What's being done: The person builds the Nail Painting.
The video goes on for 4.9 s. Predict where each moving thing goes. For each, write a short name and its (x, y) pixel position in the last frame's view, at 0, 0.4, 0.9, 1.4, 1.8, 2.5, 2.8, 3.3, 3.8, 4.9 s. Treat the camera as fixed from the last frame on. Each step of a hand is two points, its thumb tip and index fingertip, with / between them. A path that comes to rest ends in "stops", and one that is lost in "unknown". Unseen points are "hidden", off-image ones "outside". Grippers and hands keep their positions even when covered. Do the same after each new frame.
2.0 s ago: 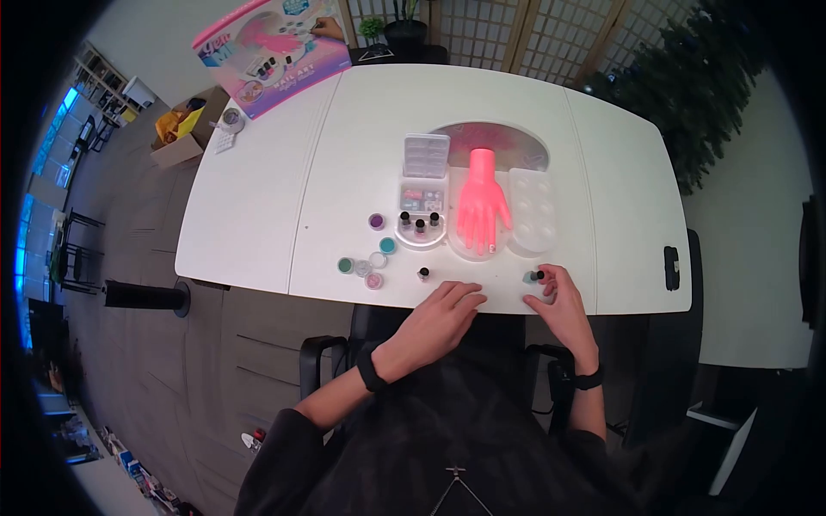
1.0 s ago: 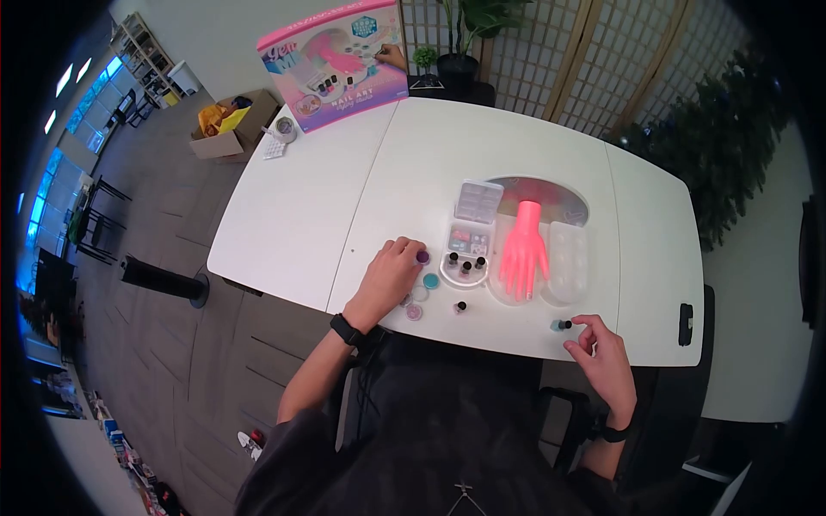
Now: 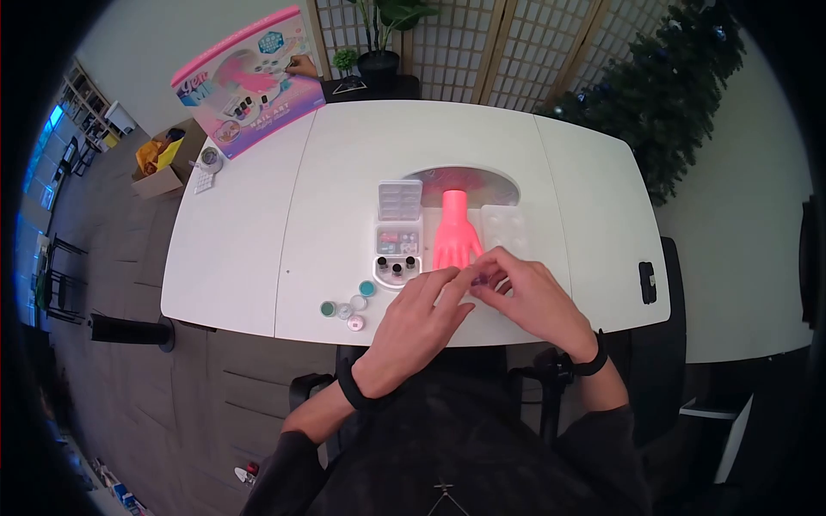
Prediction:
purple glitter jar: (480, 279) (498, 220) stops
green glitter jar: (328, 308) hidden hidden hidden (323, 300) (471, 291) (494, 266) (516, 220) stops
pink glitter jar: (356, 322) (356, 322) (356, 322) (356, 322) (356, 322) (356, 322) (356, 322) (356, 322) (356, 322) (384, 322)
left hand: (464, 303)/(473, 266) (352, 293)/(350, 271) (342, 291)/(342, 274) (342, 306)/(340, 281) (327, 310)/(323, 285) (464, 305)/(473, 257) (472, 298)/(477, 250) (368, 312)/(357, 275) (337, 322)/(332, 295) (383, 330)/(377, 306)
right hand: (475, 288)/(483, 267) (498, 228)/(497, 211) (497, 220)/(494, 214) (496, 222)/(492, 201) (501, 245)/(499, 224) (471, 300)/(476, 278) (494, 275)/(495, 256) (521, 222)/(519, 210) (516, 224)/(515, 211) (466, 314)/(464, 291)

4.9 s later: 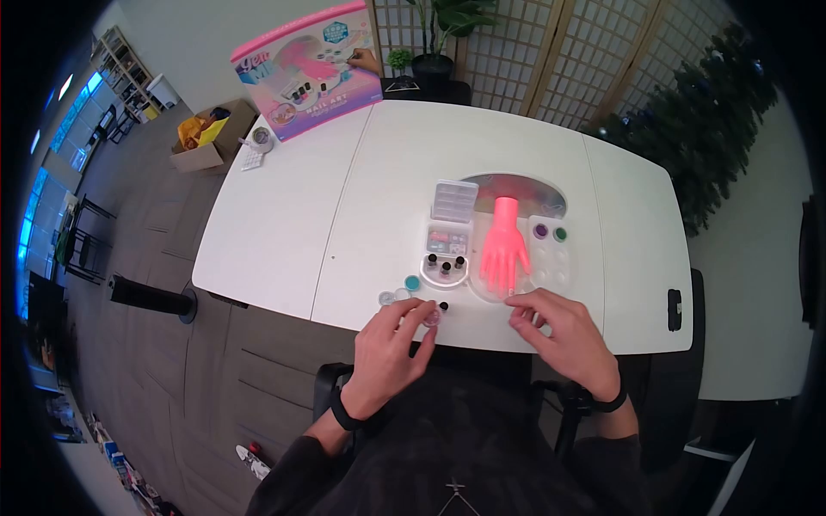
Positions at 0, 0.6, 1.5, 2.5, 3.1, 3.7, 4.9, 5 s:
pink glitter jar: (431, 316) (523, 297) (542, 250) stops
teal glitter jar: (413, 283) (413, 283) (413, 283) (525, 303) (562, 253) stops
silver glitter jar: (387, 298) (387, 298) (387, 298) (387, 298) (387, 298) (385, 296) (547, 273) (546, 274)
left hand: (428, 324)/(428, 299) (505, 317)/(517, 287) (407, 297)/(401, 273) (510, 310)/(528, 276) (382, 311)/(373, 281) (389, 306)/(386, 283) (403, 313)/(397, 280) (402, 312)/(394, 280)
right hand: (514, 315)/(514, 293) (528, 303)/(527, 283) (541, 254)/(540, 245) (518, 311)/(523, 287) (564, 259)/(562, 242) (562, 256)/(563, 245) (550, 281)/(548, 265) (548, 280)/(546, 265)

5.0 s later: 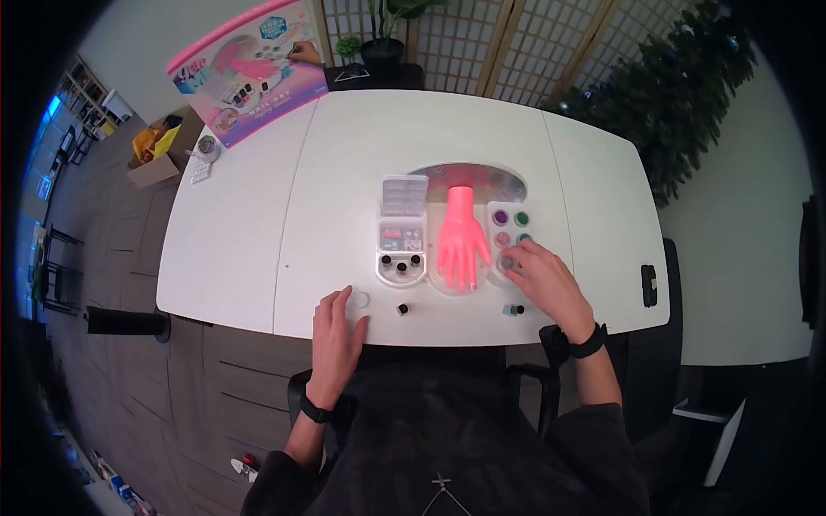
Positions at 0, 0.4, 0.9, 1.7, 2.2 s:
white glitter jar: (360, 299) (361, 300) (403, 306) (527, 263) (528, 265)
left hand: (362, 316)/(349, 285) (364, 309)/(355, 284) (401, 314)/(401, 284) (426, 319)/(428, 286) (409, 318)/(414, 290)
right hand: (511, 271)/(508, 255) (508, 267)/(509, 254) (507, 264)/(514, 249) (532, 267)/(532, 249) (531, 271)/(533, 250)

